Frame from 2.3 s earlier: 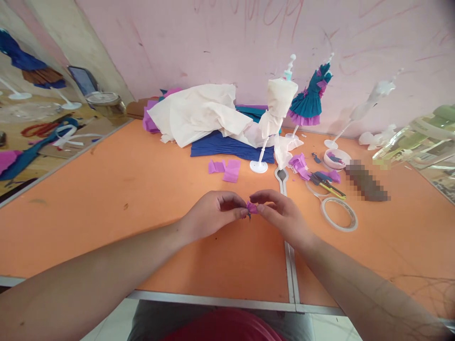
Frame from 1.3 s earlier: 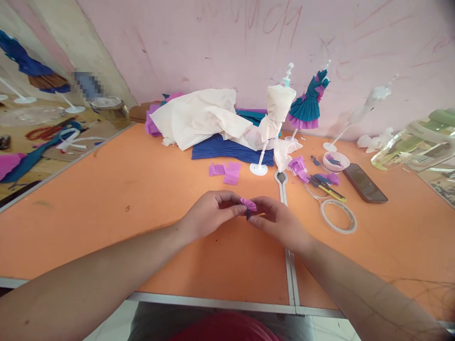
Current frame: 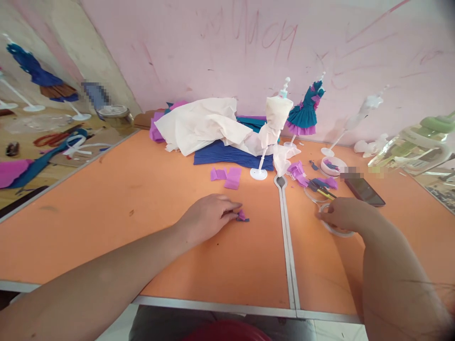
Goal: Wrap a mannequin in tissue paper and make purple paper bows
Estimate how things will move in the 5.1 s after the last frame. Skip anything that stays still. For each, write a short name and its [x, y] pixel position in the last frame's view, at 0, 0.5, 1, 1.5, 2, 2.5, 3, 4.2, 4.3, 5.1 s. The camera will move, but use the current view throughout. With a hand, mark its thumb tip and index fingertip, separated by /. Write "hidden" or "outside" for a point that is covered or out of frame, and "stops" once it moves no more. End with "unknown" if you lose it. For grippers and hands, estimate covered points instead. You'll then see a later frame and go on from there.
white tape roll: [311, 208] [283, 197] [271, 195] [268, 196] [267, 197] [270, 198] [253, 215] [248, 235] [245, 243] [239, 236]
left hand: [239, 213]/[245, 208] [234, 208]/[237, 204] [236, 200]/[239, 199] [251, 229]/[253, 234] [253, 231]/[259, 231] [252, 232]/[251, 235] [249, 231]/[245, 238] [244, 219]/[243, 225] [244, 214]/[257, 218] [248, 215]/[248, 221]

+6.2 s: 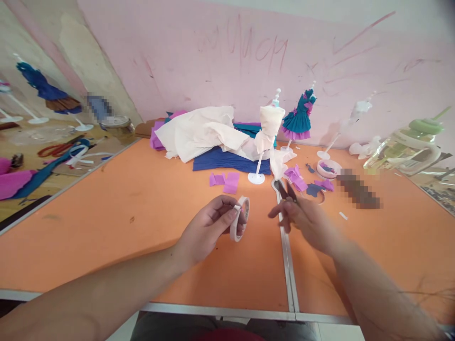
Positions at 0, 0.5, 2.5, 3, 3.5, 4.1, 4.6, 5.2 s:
purple paper bow with blue band: hidden hidden [237, 216] [237, 216] [238, 217] [240, 218] [242, 225] [244, 230]
white tape roll: [240, 219] [242, 216] [176, 189] [182, 196] stops
yellow-handled thread snips: [287, 193] [253, 216] [263, 213] [261, 213] [262, 222] [262, 219] [258, 215] [258, 215]
left hand: [236, 210]/[238, 209] [238, 215]/[242, 216] [197, 204]/[203, 187] [224, 215]/[234, 209] [233, 214]/[237, 213] [234, 217]/[234, 216] [238, 227]/[243, 227] [247, 241]/[243, 242]
right hand: [287, 198]/[277, 211] [262, 220]/[264, 236] [272, 217]/[268, 208] [262, 211]/[257, 205] [266, 211]/[259, 204] [266, 214]/[263, 213] [267, 226]/[267, 189] [248, 232]/[255, 188]

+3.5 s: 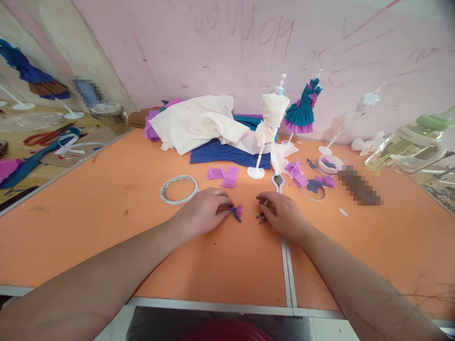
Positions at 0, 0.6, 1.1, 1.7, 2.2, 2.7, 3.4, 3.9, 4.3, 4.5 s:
purple paper bow with blue band: [237, 212] [239, 213] [241, 221] [243, 226] [247, 229] [242, 222] [243, 220] [246, 225] [244, 226] [247, 221]
yellow-handled thread snips: [262, 218] [262, 215] [283, 205] stops
left hand: [231, 209]/[236, 208] [233, 212]/[233, 211] [237, 224]/[243, 223] [246, 238]/[242, 238] [248, 233]/[244, 233] [245, 224]/[243, 227] [247, 226]/[245, 227] [245, 232]/[244, 232] [245, 237]/[244, 238] [244, 233]/[243, 233]
right hand: [266, 207]/[259, 199] [266, 210]/[263, 209] [267, 223]/[269, 184] [247, 229]/[256, 183] [263, 208]/[263, 190] [252, 223]/[245, 225] [251, 223]/[250, 224] [255, 216]/[249, 213] [249, 232]/[248, 231] [249, 228]/[248, 228]

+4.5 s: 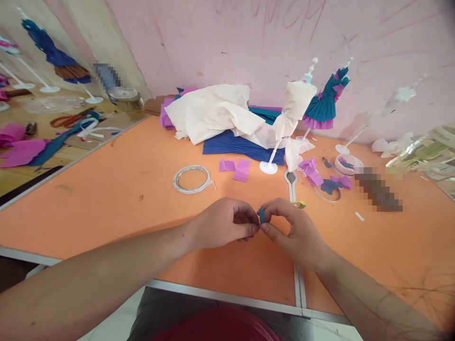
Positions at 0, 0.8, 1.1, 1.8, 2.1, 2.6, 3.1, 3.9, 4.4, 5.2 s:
purple paper bow with blue band: [262, 217] [261, 205] [267, 207] [267, 207] [267, 211] [266, 212] [264, 210] [262, 219] [255, 205] [259, 210]
left hand: [259, 228]/[257, 229] [258, 206]/[255, 208] [263, 211]/[260, 213] [263, 209]/[260, 213] [264, 211]/[265, 219] [265, 215]/[265, 218] [263, 210]/[265, 215] [267, 221]/[266, 226] [256, 204]/[257, 207] [263, 213]/[267, 205]
right hand: [265, 224]/[264, 224] [289, 223]/[283, 222] [263, 215]/[264, 213] [267, 215]/[267, 214] [267, 215]/[263, 211] [264, 217]/[266, 213] [264, 213]/[263, 213] [266, 222]/[260, 223] [316, 186]/[305, 180] [268, 213]/[265, 217]

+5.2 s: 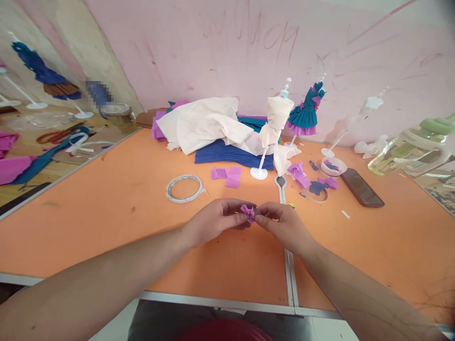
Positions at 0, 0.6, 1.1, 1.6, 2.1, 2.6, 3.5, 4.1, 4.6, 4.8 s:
left hand: [251, 216]/[256, 209] [252, 218]/[250, 220] [254, 219]/[250, 221] [250, 227]/[244, 230] [249, 224]/[246, 227] [251, 227]/[249, 228] [251, 210]/[247, 207] [250, 213]/[247, 200] [248, 208]/[241, 198] [250, 210]/[242, 201]
right hand: [257, 216]/[255, 220] [255, 213]/[254, 217] [255, 216]/[254, 219] [251, 224]/[250, 228] [250, 224]/[250, 230] [254, 219]/[252, 221] [254, 214]/[255, 219] [254, 214]/[252, 216] [271, 203]/[267, 198] [251, 216]/[249, 219]

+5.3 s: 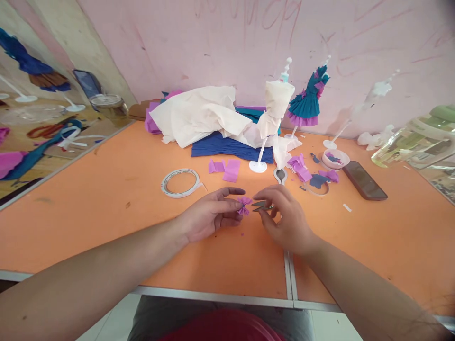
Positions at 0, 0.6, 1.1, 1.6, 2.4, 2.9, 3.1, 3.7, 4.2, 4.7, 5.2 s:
purple paper bow with blue band: [244, 206] [251, 207] [246, 215] [246, 208] [248, 207] [247, 209] [247, 207] [250, 215] [243, 209] [253, 207] [252, 215]
yellow-handled thread snips: [264, 206] [264, 206] [264, 206] [264, 206] [264, 206] [264, 206] [264, 206] [264, 206] [273, 198] [290, 199] [290, 199]
left hand: [243, 203]/[245, 194] [240, 201]/[239, 191] [249, 211]/[246, 212] [245, 200]/[249, 202] [248, 207]/[247, 207] [249, 204]/[249, 206] [249, 202]/[247, 203] [250, 214]/[250, 211] [245, 203]/[244, 208] [250, 212]/[253, 207] [249, 219]/[247, 208]
right hand: [261, 210]/[252, 198] [255, 205]/[256, 208] [250, 213]/[250, 214] [252, 204]/[253, 212] [253, 203]/[253, 212] [251, 206]/[254, 209] [249, 208]/[249, 204] [252, 217]/[251, 217] [279, 203]/[276, 201] [251, 212]/[254, 214] [259, 216]/[256, 218]

